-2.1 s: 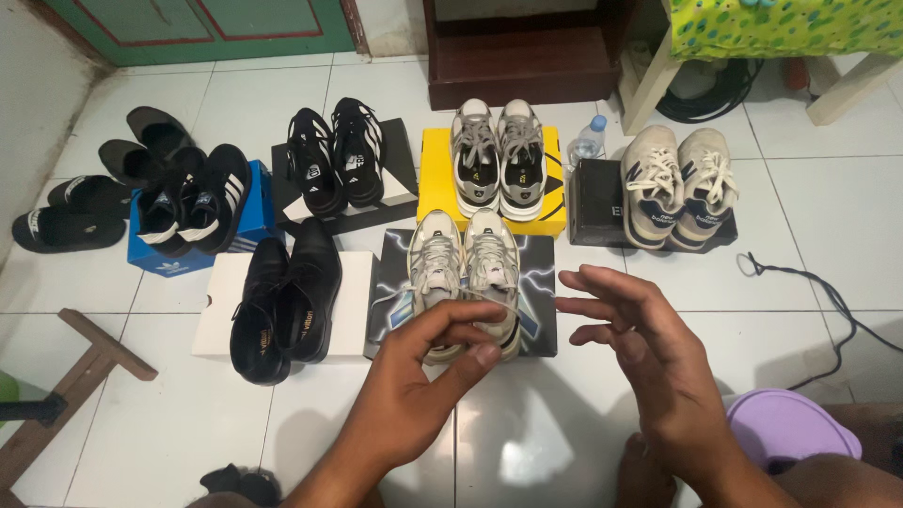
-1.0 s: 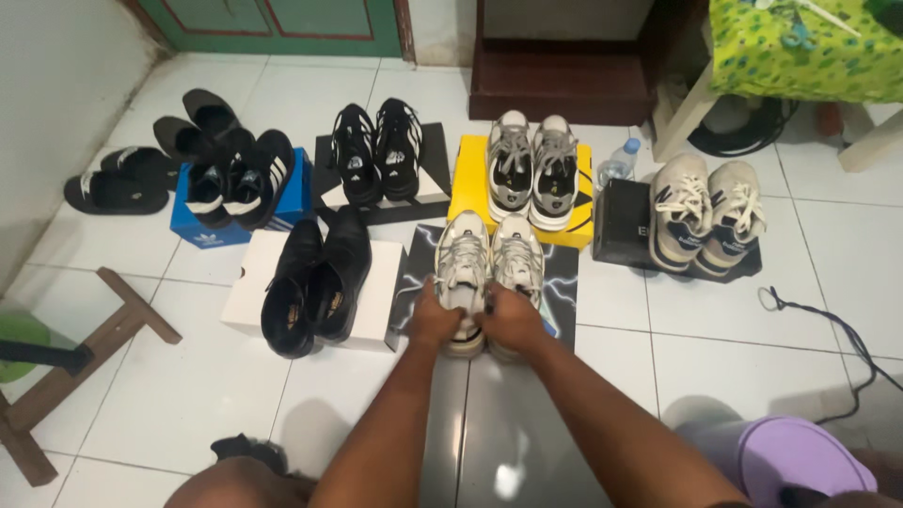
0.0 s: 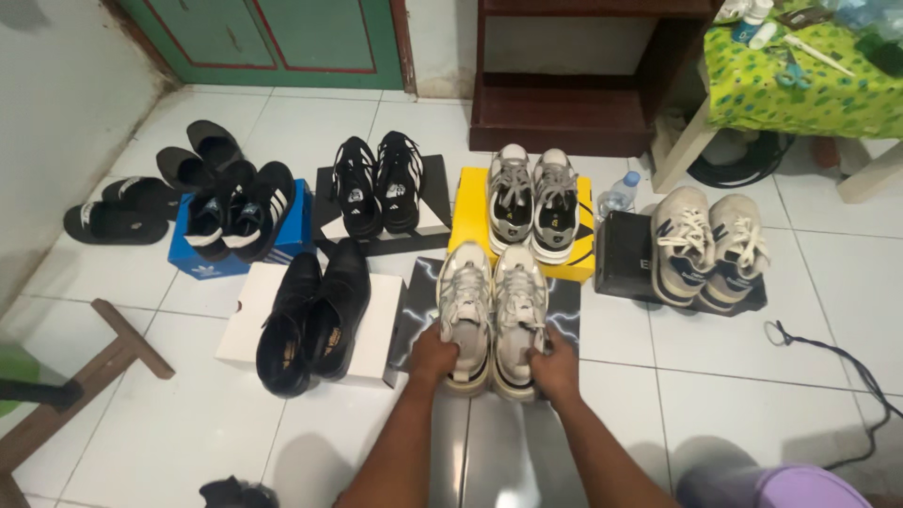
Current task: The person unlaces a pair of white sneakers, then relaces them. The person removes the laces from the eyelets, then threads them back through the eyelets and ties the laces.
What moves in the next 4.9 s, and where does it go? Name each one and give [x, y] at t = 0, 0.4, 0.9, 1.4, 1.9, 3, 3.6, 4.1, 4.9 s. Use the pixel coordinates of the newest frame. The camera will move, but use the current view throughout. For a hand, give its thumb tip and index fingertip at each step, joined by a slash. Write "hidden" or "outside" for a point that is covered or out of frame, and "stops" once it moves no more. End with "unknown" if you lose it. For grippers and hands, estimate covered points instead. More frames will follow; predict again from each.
white and silver sneaker (left shoe): [466, 316] [477, 237] [484, 235] [473, 313] [462, 329] stops
white and silver sneaker (right shoe): [518, 320] [573, 248] [589, 245] [525, 326] [516, 335] [530, 372] [520, 351] stops
white shoelace: [518, 294] [578, 233] [591, 241] [526, 302] [524, 313] [536, 348] [532, 332] stops
left hand: [454, 348]/[450, 323] [461, 330]/[431, 266] [468, 334]/[435, 267] [460, 343]/[447, 316] [506, 336]/[515, 317] [518, 374]/[520, 352] [539, 365]/[540, 348] [527, 353]/[530, 350] [541, 360]/[539, 356]
right hand: [529, 350]/[553, 321] [565, 330]/[612, 276] [581, 340]/[630, 278] [528, 358]/[550, 327] [532, 342]/[543, 338] [547, 378]/[556, 365] [558, 370]/[562, 358] [547, 369]/[553, 362] [548, 373]/[550, 360]

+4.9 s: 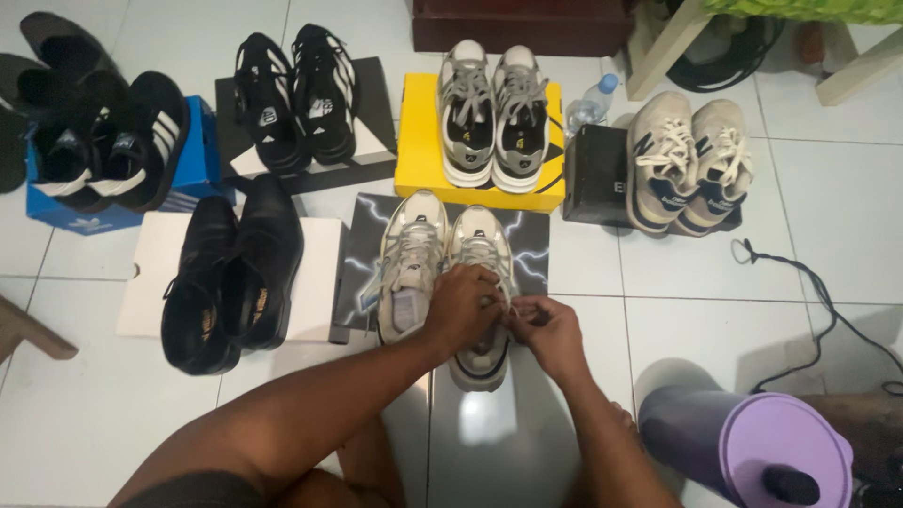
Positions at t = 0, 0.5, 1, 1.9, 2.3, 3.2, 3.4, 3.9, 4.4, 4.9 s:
left hand: [501, 309]/[499, 304] [500, 314]/[500, 306] [499, 318]/[495, 306] [503, 318]/[500, 308] [503, 309]/[499, 304] [497, 305]/[493, 301] [497, 295]/[488, 297] [495, 276]/[490, 291] [484, 311]/[477, 299] [482, 320]/[479, 308]
right hand: [509, 321]/[511, 306] [513, 316]/[512, 310] [507, 302]/[509, 314] [519, 297]/[522, 304] [519, 302]/[513, 306] [495, 326]/[511, 305] [497, 324]/[514, 304] [497, 320]/[512, 305] stops

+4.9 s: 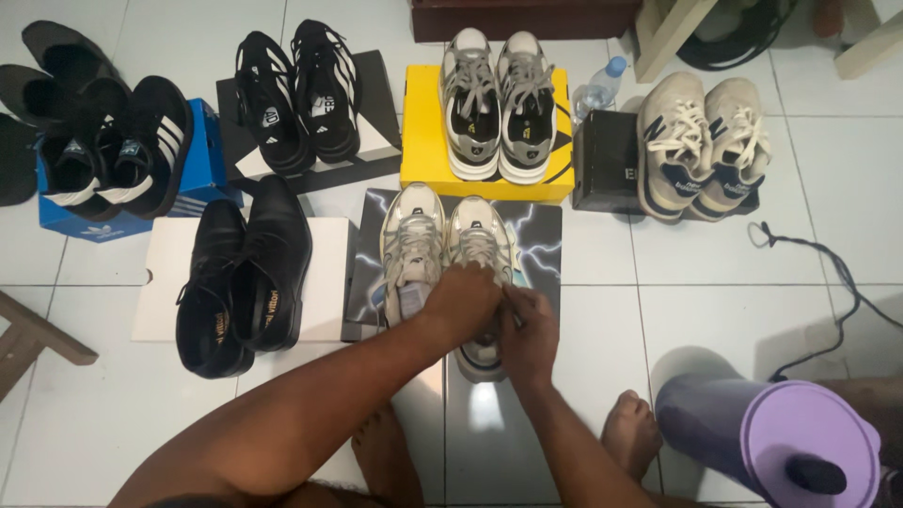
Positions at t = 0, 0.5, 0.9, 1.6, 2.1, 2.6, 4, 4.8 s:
white shoelace: [491, 271] [463, 289] [500, 277] [494, 277] [487, 280] [484, 276] [450, 281] [464, 265]
left hand: [488, 312]/[484, 300] [486, 257]/[491, 250] [498, 285]/[494, 274] [492, 290]/[493, 284] [486, 304]/[481, 288] [503, 307]/[502, 285] [416, 275]/[417, 281] [456, 305]/[460, 274]
right hand: [502, 307]/[504, 286] [500, 308]/[522, 272] [515, 285]/[516, 274] [503, 300]/[518, 289] [499, 302]/[502, 282] [499, 286]/[498, 283] [527, 290]/[527, 280] [486, 309]/[481, 283]

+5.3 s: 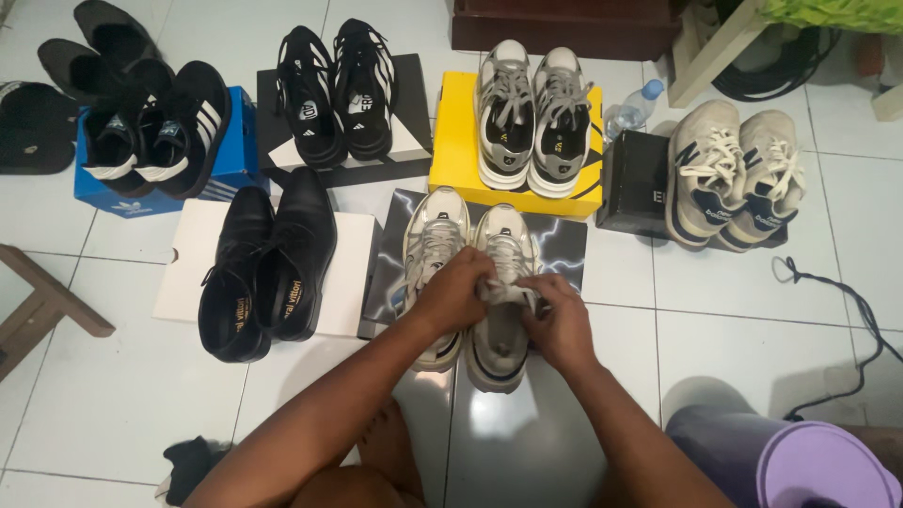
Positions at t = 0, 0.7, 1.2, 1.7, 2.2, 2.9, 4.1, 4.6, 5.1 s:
white shoelace: [505, 274] [493, 272] [493, 273] [473, 268] [486, 263] [488, 270] [486, 267] [488, 276] [495, 274]
left hand: [487, 298]/[493, 278] [489, 311]/[469, 229] [480, 309]/[476, 278] [445, 237]/[441, 209] [478, 312]/[476, 271] [472, 310]/[469, 294] stops
right hand: [526, 314]/[520, 284] [514, 309]/[525, 284] [521, 309]/[513, 274] [501, 292]/[503, 278] [497, 293]/[506, 288] [483, 301]/[485, 295] [480, 301]/[498, 280] [499, 297]/[510, 266] [514, 294]/[511, 274]

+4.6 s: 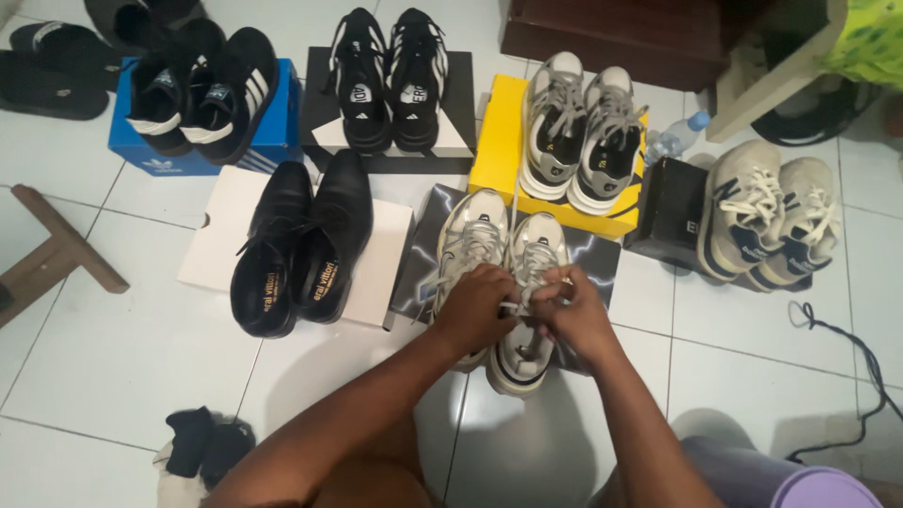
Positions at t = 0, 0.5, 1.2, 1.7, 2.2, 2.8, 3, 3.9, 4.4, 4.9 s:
white and silver sneaker (right shoe): [529, 302] [531, 302] [535, 304] [541, 306] [536, 310] [543, 322] [545, 324] [539, 314] [553, 316] [546, 323]
white shoelace: [526, 286] [534, 286] [541, 286] [532, 287] [536, 285] [551, 291] [539, 289] [539, 286] [558, 303] [546, 297]
left hand: [514, 323]/[511, 303] [515, 321]/[513, 300] [514, 316]/[515, 295] [496, 297]/[512, 266] [509, 301]/[520, 274] [515, 304]/[519, 274] [521, 307]/[522, 280] [525, 307]/[520, 291] [531, 309]/[526, 283] [523, 306]/[524, 294]
right hand: [535, 309]/[549, 279] [552, 308]/[550, 288] [562, 311]/[554, 288] [561, 380]/[531, 367] [543, 316]/[541, 290] [555, 330]/[563, 322] [535, 302]/[547, 299] [531, 307]/[536, 307] [562, 331]/[572, 335] [534, 326]/[539, 323]

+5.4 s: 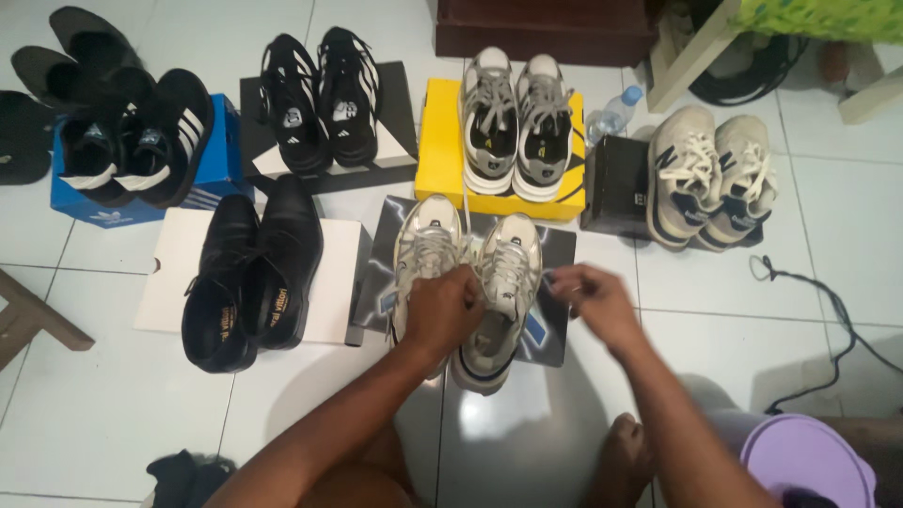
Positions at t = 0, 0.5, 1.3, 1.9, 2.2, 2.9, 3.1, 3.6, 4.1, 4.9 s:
white shoelace: [514, 275] [506, 274] [510, 269] [512, 284] [509, 273] [515, 283] [518, 284] [516, 267] [504, 268] [521, 294]
left hand: [480, 299]/[473, 295] [472, 297]/[490, 292] [514, 253]/[514, 246] [511, 286]/[519, 289] [510, 253]/[511, 253] [513, 284]/[514, 280] [513, 278]/[519, 272] [535, 220]/[536, 222] [502, 316]/[509, 293] [470, 319]/[478, 310]
right hand: [552, 283]/[545, 271] [527, 319]/[539, 302] [522, 314]/[532, 306] [516, 316]/[531, 304] [516, 317]/[529, 305] [515, 320]/[529, 307] [515, 319]/[528, 306] [511, 318]/[522, 306] [510, 282]/[516, 286] [608, 360]/[610, 333]

